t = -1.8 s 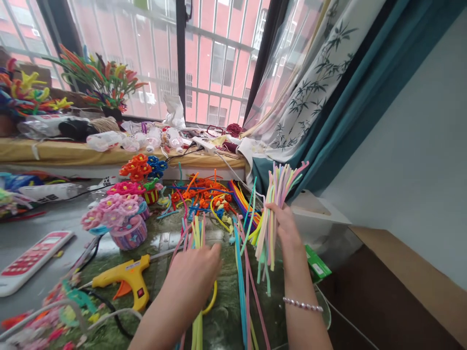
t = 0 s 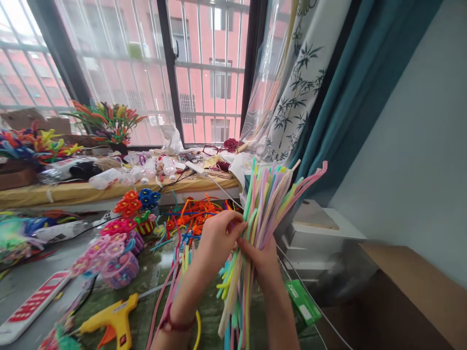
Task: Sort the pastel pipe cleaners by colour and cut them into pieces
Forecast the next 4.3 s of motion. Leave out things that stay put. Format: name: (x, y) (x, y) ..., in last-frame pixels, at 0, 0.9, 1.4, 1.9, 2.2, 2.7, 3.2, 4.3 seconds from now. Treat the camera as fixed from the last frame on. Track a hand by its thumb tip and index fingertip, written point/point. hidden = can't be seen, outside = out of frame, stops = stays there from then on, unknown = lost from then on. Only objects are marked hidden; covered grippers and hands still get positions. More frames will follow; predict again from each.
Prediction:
large bundle of mixed pastel pipe cleaners: (256, 233) (224, 267) (234, 267) (242, 267) (243, 262) (243, 262) (237, 259) (232, 261)
left hand: (243, 226)/(244, 228) (169, 287)/(163, 293) (183, 268)/(178, 271) (184, 255)/(184, 257) (181, 248)/(180, 252) (171, 241)/(171, 241) (177, 236)/(174, 228) (186, 243)/(192, 244)
right hand: (238, 239)/(245, 225) (191, 307)/(192, 277) unknown

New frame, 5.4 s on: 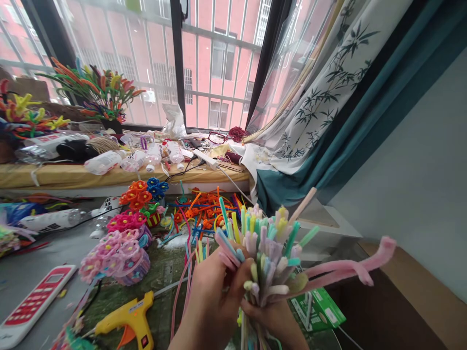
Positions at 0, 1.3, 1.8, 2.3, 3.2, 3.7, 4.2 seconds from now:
large bundle of mixed pastel pipe cleaners: hidden (261, 264) (258, 266) (258, 266) (259, 266) (258, 267) (291, 250)
small bunch of yellow, pink and blue pipe cleaners: (232, 255) (216, 223) (220, 230) (219, 236) (217, 235) (186, 210) (173, 278)
left hand: (243, 263)/(249, 279) (216, 208)/(213, 226) (231, 231)/(221, 247) (238, 236)/(235, 249) (228, 232)/(235, 244) (193, 205)/(201, 213) (165, 226)/(170, 241)

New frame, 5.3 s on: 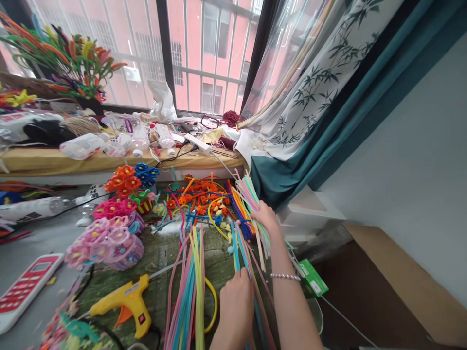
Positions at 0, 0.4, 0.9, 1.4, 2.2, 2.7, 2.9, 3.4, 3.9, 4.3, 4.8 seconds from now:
large bundle of mixed pastel pipe cleaners: (255, 216) (277, 206) (257, 214) (248, 203) (252, 206) (262, 223) stops
small bunch of blue and pink pipe cleaners: (250, 277) (250, 277) (250, 277) (250, 277) (250, 277) (250, 277) (250, 277) (250, 277) (260, 308) (268, 321) (231, 311)
left hand: (244, 286)/(248, 285) (244, 282)/(248, 284) (244, 253)/(245, 249) (257, 219)/(253, 210) (246, 215)/(244, 210) (247, 293)/(263, 293) (235, 349)/outside outside (229, 337)/(242, 335) (256, 310)/(258, 307) (232, 290)/(234, 318)
right hand: (253, 209)/(256, 206) (266, 195)/(268, 194) (251, 204)/(254, 202) (249, 208)/(252, 196) (254, 201)/(259, 195) unknown

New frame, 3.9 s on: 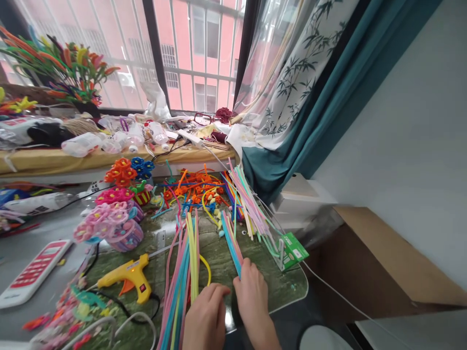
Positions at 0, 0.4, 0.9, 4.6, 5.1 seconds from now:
small bunch of blue and pink pipe cleaners: (240, 267) (245, 276) (206, 263) outside (306, 328)
left hand: (218, 299)/(230, 297) (241, 275)/(245, 275) (218, 258)/(221, 282) outside outside
right hand: (246, 276)/(243, 268) (245, 293)/(245, 277) (233, 241)/(236, 240) unknown

